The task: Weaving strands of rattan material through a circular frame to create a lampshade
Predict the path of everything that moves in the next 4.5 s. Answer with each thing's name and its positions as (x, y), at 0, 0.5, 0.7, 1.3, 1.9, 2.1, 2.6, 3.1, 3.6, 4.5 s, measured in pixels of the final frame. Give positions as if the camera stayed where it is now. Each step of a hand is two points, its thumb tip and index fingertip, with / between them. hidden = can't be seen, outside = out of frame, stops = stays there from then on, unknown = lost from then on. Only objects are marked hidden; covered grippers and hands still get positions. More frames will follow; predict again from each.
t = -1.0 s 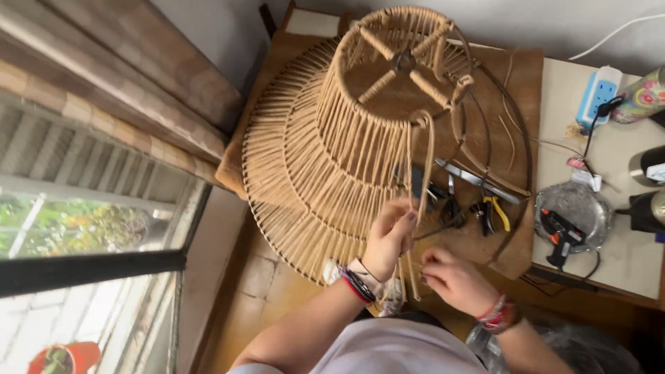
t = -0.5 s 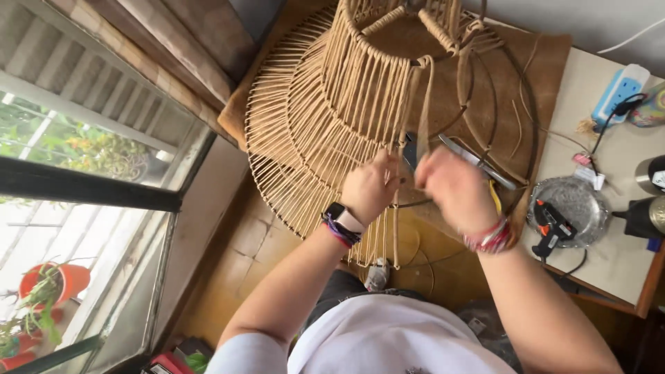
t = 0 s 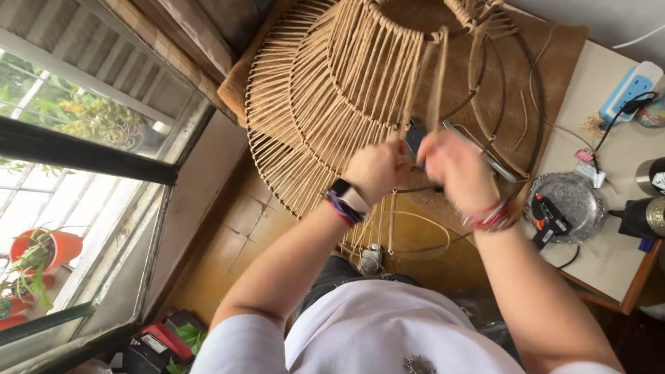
long tan rattan strand: (434, 109) (420, 117) (418, 120) (420, 116) (396, 114) (402, 128) (406, 119) (497, 54) (432, 109) (404, 138)
left hand: (414, 168)/(400, 158) (406, 143)/(401, 148) (403, 130)/(403, 138) (410, 138)/(416, 158) (399, 125)/(402, 145) (402, 129)/(413, 147) (396, 138)/(395, 145) (373, 134)/(374, 140) (409, 145)/(407, 171) (408, 151)/(391, 176)
right hand: (429, 155)/(416, 154) (430, 105)/(411, 97) (430, 33)/(418, 62) (409, 181)/(408, 191) (406, 157)/(401, 165) (402, 182)/(404, 198) (420, 19)/(427, 54) outside (403, 225)/(406, 234) (421, 208)/(419, 218)

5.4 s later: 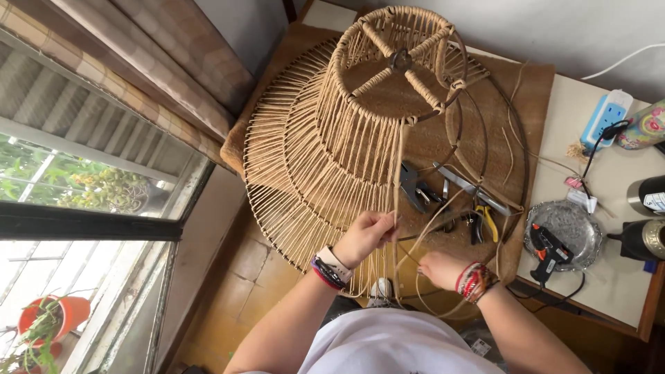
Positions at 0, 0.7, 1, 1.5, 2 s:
long tan rattan strand: (396, 203) (400, 203) (393, 207) (413, 200) (415, 169)
left hand: (399, 218)/(387, 239) (387, 205)/(392, 217) (390, 206)/(389, 232) (380, 203)/(375, 228) (398, 213)/(384, 217)
right hand: (423, 269)/(426, 275) (405, 235)/(408, 247) (399, 237)/(397, 235) (420, 212)/(425, 213) (420, 200)/(397, 207)

